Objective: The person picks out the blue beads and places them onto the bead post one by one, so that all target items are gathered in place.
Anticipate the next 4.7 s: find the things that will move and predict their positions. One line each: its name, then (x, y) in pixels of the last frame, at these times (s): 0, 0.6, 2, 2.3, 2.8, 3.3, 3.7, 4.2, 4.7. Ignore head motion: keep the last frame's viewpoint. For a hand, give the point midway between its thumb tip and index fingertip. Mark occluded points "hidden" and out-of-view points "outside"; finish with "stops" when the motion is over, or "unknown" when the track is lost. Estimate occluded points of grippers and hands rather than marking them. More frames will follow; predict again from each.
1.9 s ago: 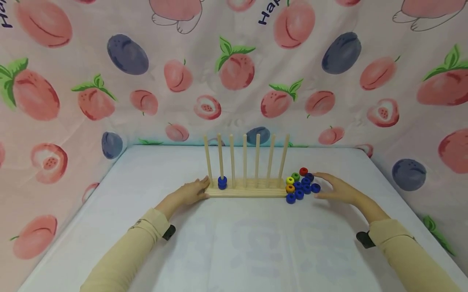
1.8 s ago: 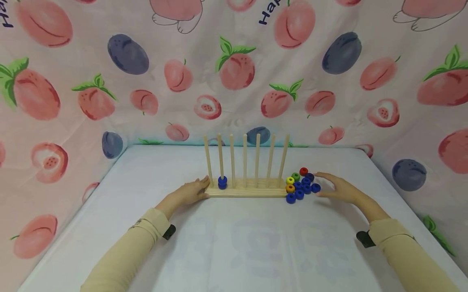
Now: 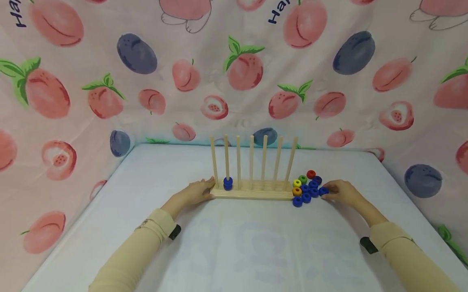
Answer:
blue ring bead: (323, 191) (324, 189) (310, 185) (302, 184) (292, 186) (280, 188) (267, 192) (256, 195) (250, 191)
right hand: (322, 193) (323, 190) (309, 185) (301, 185) (292, 188) (280, 188) (266, 193) (256, 196) (250, 191)

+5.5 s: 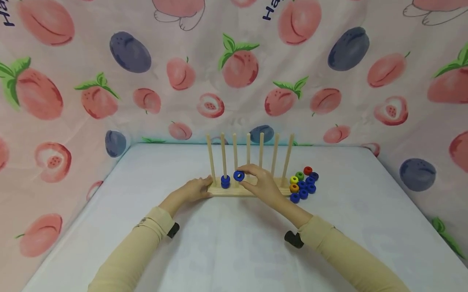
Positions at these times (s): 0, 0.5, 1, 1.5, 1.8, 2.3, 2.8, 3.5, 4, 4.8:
blue ring bead: (239, 176) (233, 166) (228, 151) (225, 138) (224, 133) (221, 130) (222, 129) (225, 175) stops
right hand: (239, 177) (233, 166) (229, 151) (226, 138) (225, 134) (222, 131) (221, 133) (222, 133) (221, 134) (237, 141)

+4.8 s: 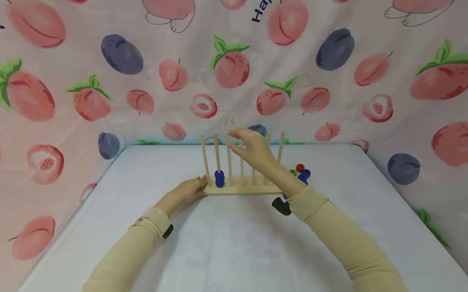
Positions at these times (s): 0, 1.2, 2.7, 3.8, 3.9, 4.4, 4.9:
right hand: (229, 139) (271, 159) (304, 178) (304, 187) stops

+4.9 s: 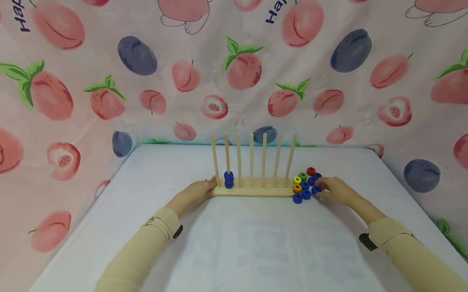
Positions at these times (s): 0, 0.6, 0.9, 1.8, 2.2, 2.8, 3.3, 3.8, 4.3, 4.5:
blue ring bead: (316, 191) (315, 192) (313, 192) (302, 191) (293, 190) (280, 188) (271, 184) (260, 180) (252, 175) (248, 171)
right hand: (316, 191) (315, 193) (314, 193) (302, 192) (294, 191) (280, 188) (272, 186) (261, 181) (253, 176) (248, 173)

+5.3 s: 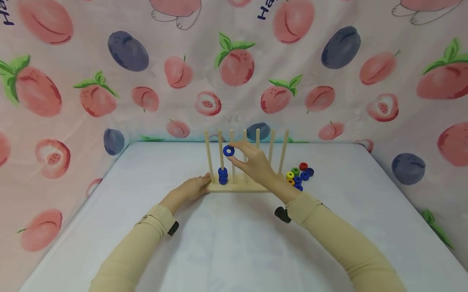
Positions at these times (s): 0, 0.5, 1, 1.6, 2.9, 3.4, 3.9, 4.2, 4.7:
blue ring bead: (229, 151) (223, 139) (219, 131) (219, 127) (222, 167) stops
right hand: (229, 152) (224, 139) (221, 131) (219, 127) (219, 128) (219, 128) (222, 131) (225, 132) (239, 144)

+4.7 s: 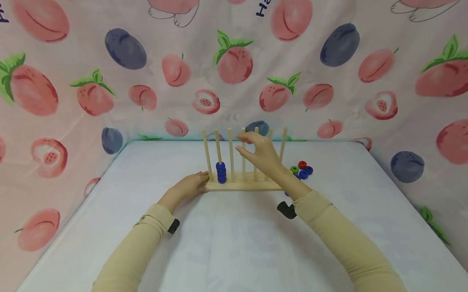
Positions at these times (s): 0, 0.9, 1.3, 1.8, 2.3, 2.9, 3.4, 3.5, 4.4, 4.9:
right hand: (237, 142) (271, 166) (288, 172) (298, 179) (300, 184) (299, 186) (298, 187) (298, 187) (300, 188) (301, 188)

